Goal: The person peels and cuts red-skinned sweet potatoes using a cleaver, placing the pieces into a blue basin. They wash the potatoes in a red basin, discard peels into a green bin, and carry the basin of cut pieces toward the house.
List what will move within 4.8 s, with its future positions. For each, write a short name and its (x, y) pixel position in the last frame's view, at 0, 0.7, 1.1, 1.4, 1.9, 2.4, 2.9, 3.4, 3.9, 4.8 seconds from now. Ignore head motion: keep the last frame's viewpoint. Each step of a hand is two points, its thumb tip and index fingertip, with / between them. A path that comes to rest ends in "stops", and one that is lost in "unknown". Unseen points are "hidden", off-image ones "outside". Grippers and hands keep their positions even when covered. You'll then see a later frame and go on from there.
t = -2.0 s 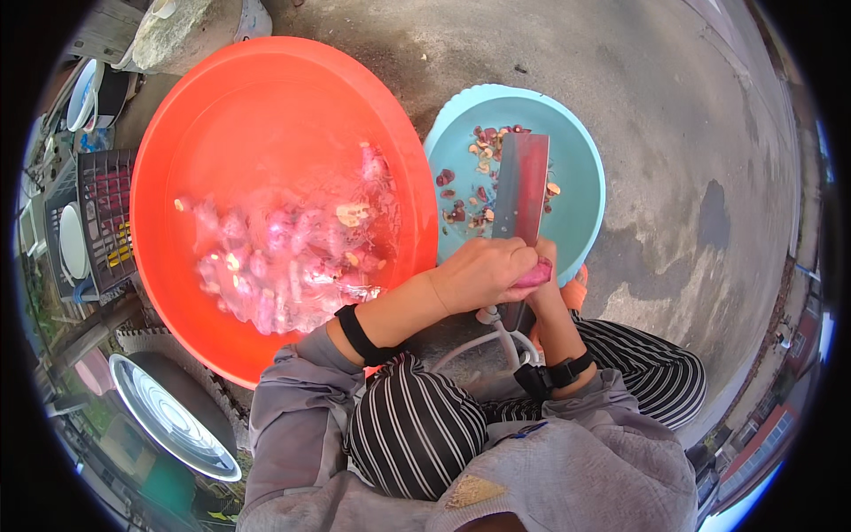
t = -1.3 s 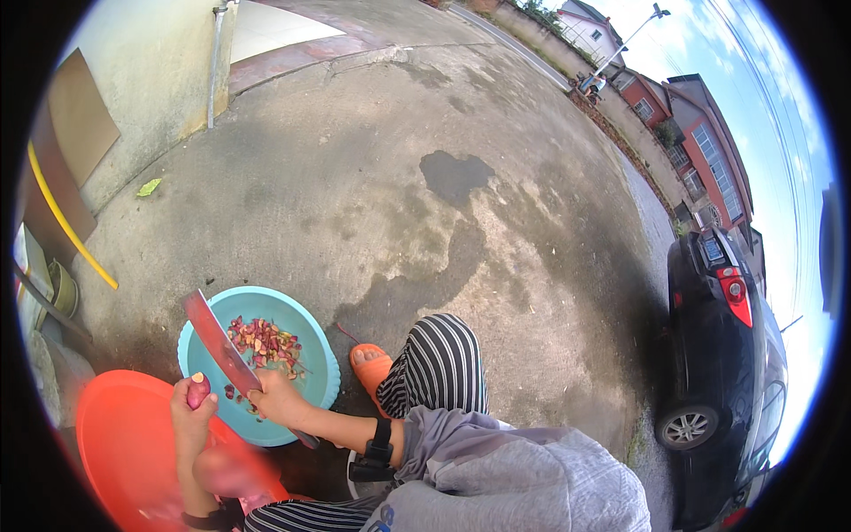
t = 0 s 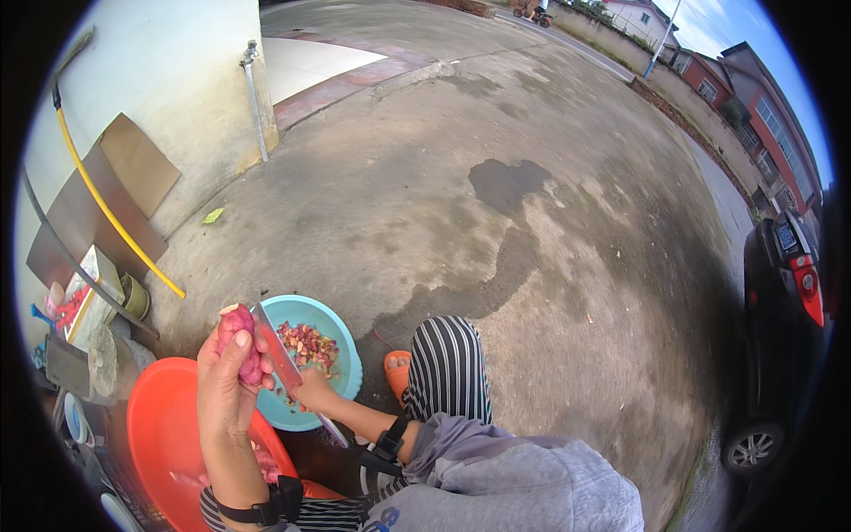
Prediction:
steel cleaver: (278, 350) (286, 356) (284, 349) (265, 378) (295, 361) (298, 347) (281, 343) (275, 352) (293, 333) (280, 349)
knobbly red sweet potato: (239, 343) (270, 405) (270, 389) (274, 386) (285, 386) (279, 382) (280, 390) (282, 395) (272, 383) (260, 383)
left hand: (239, 325)/(249, 319) (259, 388)/(267, 388) (273, 384)/(276, 383) (284, 385)/(284, 384) (297, 392)/(281, 377) (274, 384)/(264, 372) (275, 383)/(285, 383) (273, 383)/(287, 384) (255, 382)/(263, 369) (243, 379)/(252, 367)
right hand: (292, 388)/(288, 391) (307, 391)/(303, 393) (306, 384)/(304, 384) (302, 394)/(289, 384) (327, 384)/(324, 378) (313, 379)/(311, 379) (304, 379)/(301, 377) (313, 384)/(308, 377) (301, 378)/(301, 383) (294, 393)/(296, 398)

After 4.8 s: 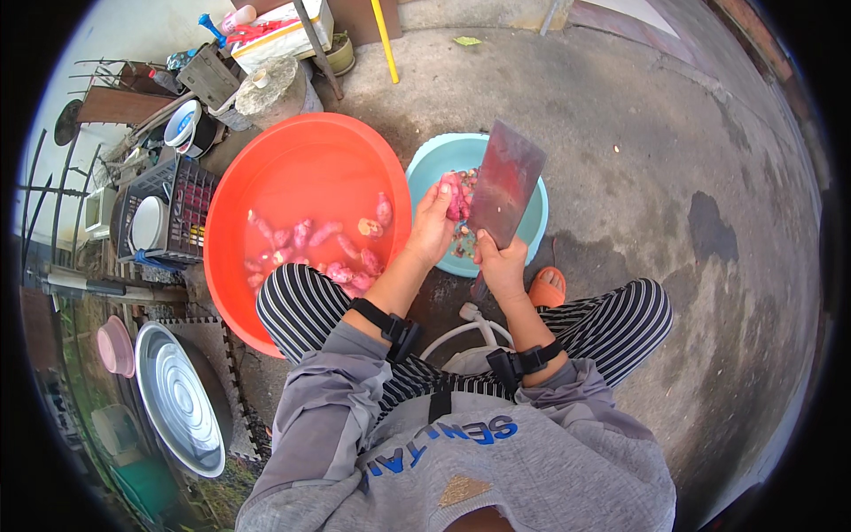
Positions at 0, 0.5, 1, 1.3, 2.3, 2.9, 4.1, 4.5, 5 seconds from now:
steel cleaver: (505, 186) (500, 186) (495, 182) (467, 185) (436, 212) (441, 202) (491, 194) (501, 186) (490, 187)
knobbly red sweet potato: (456, 198) (457, 204) (444, 196) (445, 197) (461, 204) (442, 216) (455, 209) (455, 183) (265, 190)
left hand: (444, 183)/(459, 179) (452, 186)/(465, 188) (437, 184)/(450, 181) (444, 184)/(452, 177) (459, 206)/(457, 199) (453, 224)/(451, 211) (462, 221)/(458, 193) (462, 203)/(458, 160) (268, 198)/(267, 182)
right hand: (482, 232)/(479, 237) (480, 234)/(478, 237) (477, 230)/(477, 229) (473, 230)/(472, 220) (479, 242)/(475, 221) (474, 243)/(471, 234) (480, 238)/(478, 236) (490, 231)/(489, 224) (485, 229)/(484, 225)

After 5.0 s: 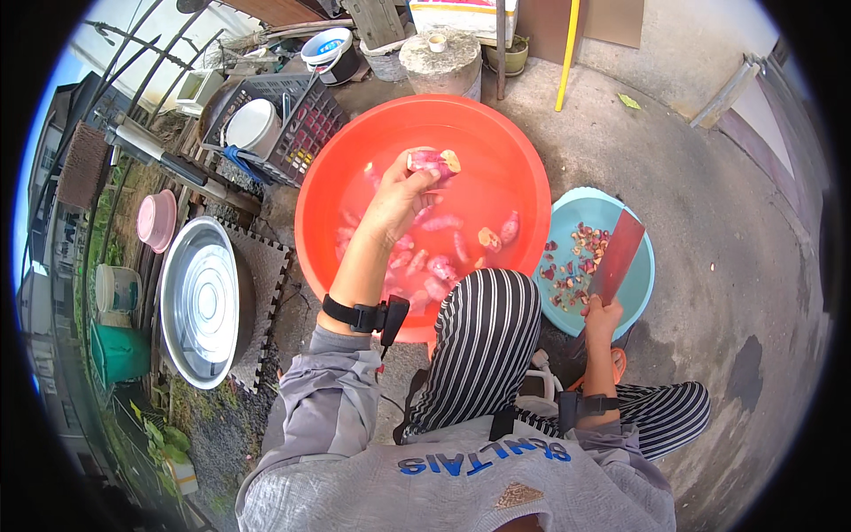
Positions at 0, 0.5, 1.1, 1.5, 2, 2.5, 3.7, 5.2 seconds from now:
steel cleaver: (617, 259) (624, 267) (611, 264) (596, 267) (566, 266) (558, 277) (610, 265) (608, 267)
knobbly red sweet potato: (433, 164) (382, 229) hidden hidden hidden hidden hidden hidden
long red sweet potato: hidden hidden (420, 196) (522, 235) (556, 265) (557, 268) (567, 249) hidden
left hand: (436, 175)/(437, 156) (410, 234)/(410, 226) (421, 209)/(408, 202) (513, 251)/(516, 233) (551, 282)/(557, 264) (547, 283)/(555, 271) (572, 256)/(571, 242) (357, 253)/(344, 242)
right hand: (595, 294)/(595, 290) (601, 296)/(603, 294) (590, 293)/(592, 294) (575, 298)/(575, 294) (576, 289)/(578, 268) (575, 296)/(578, 271) (583, 288)/(589, 278) (588, 291)/(591, 290)

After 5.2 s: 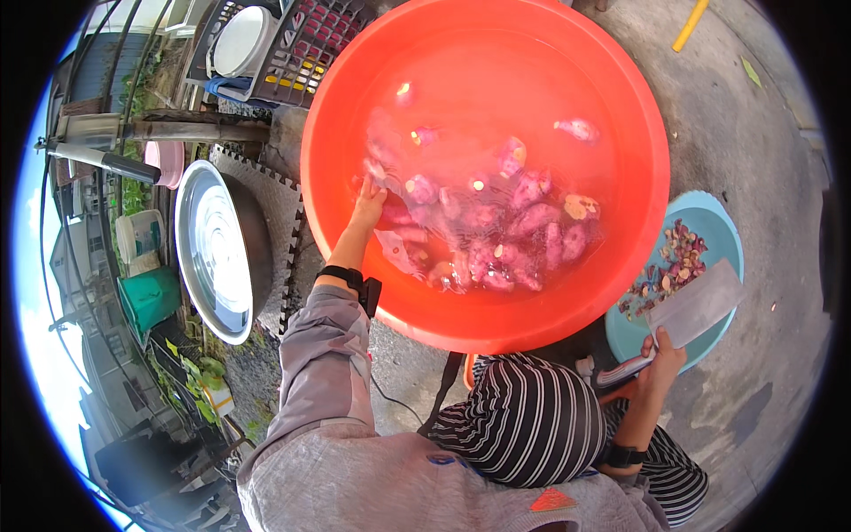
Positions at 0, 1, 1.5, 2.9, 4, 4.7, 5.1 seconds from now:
steel cleaver: (693, 306) (693, 305) (692, 302) (680, 271) (692, 324) (743, 331) (550, 202)
left hand: (389, 194)/(373, 175) (430, 230)/(425, 223) (416, 185)/(399, 174) (510, 187)/(512, 191) (689, 268)/(683, 222) (648, 291)/(667, 251) (517, 293)/(527, 273)
right hand: (663, 326)/(665, 321) (663, 325)/(668, 321) (661, 325)/(666, 321) (653, 334)/(674, 309) (663, 362)/(672, 353) (691, 368)/(701, 340) (557, 270)/(549, 246)

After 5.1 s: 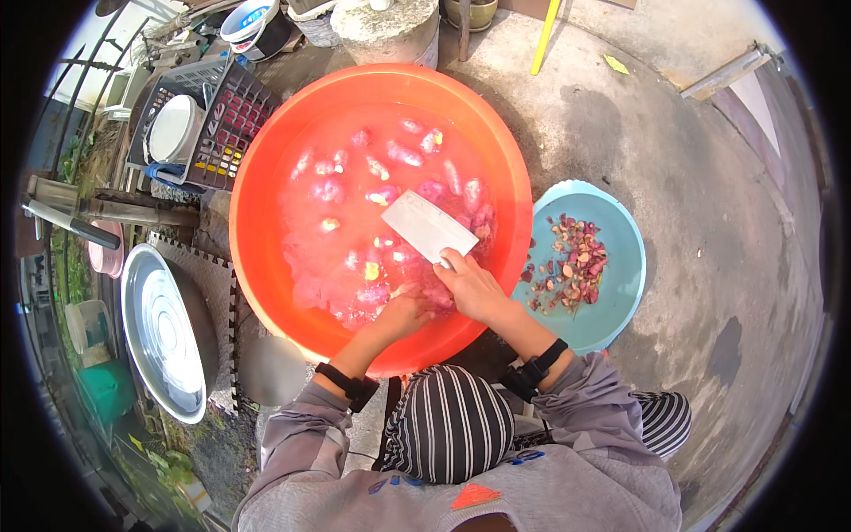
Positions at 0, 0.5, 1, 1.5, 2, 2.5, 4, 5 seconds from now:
steel cleaver: (429, 229) (348, 236) stops
light blue plastic basin: (577, 267) (573, 271) (544, 281) (544, 288) (564, 304) (497, 321) (707, 381) outside
pile of sweet potato peels: (572, 263) (572, 263) (550, 273) (552, 277) (571, 297) (501, 312) (720, 343) outside
left hand: (430, 319)/(435, 300) (473, 318)/(483, 288) (476, 320)/(496, 281) (465, 328)/(485, 290) (516, 330)/(490, 312) (453, 379)/(444, 355) outside outside
right hand: (454, 285)/(441, 267) (607, 238)/(608, 230) (616, 296)/(618, 299) (620, 301)/(617, 298) (637, 348)/(631, 340) (586, 366)/(590, 346) unknown

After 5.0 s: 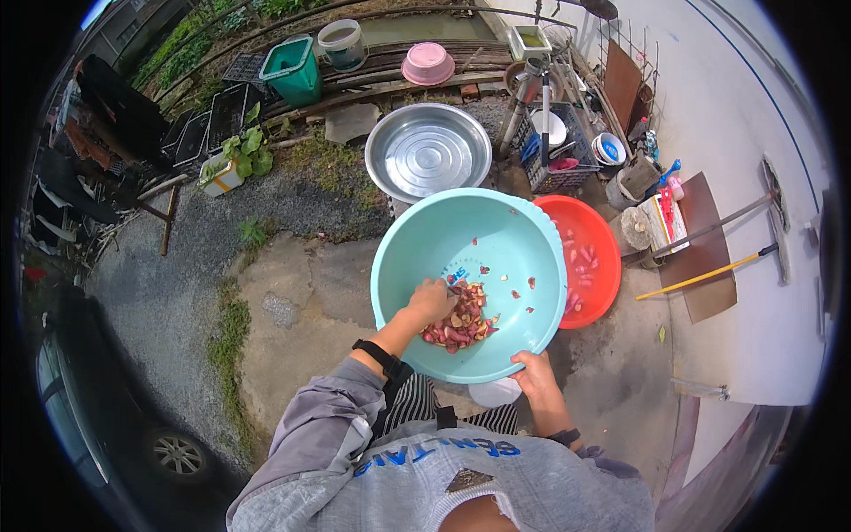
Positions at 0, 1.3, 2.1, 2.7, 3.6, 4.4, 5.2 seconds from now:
light blue plastic basin: (468, 285) (336, 190) (266, 129) (295, 72) (270, 45) (344, 84) (404, 143)
pile of sweet potato peels: (459, 318) (370, 217) (270, 154) (304, 89) hidden (288, 51) hidden
left hand: (450, 300)/(439, 286) (324, 130)/(321, 135) (310, 109)/(308, 104) (263, 101)/(264, 100) (247, 97)/(250, 97) (281, 83)/(284, 84) (305, 130)/(310, 131)
right hand: (513, 357)/(512, 336) (405, 217)/(399, 209) (304, 132)/(306, 128) (318, 76)/(322, 76) (287, 37)/(281, 32) (334, 99)/(343, 101) (399, 159)/(411, 164)

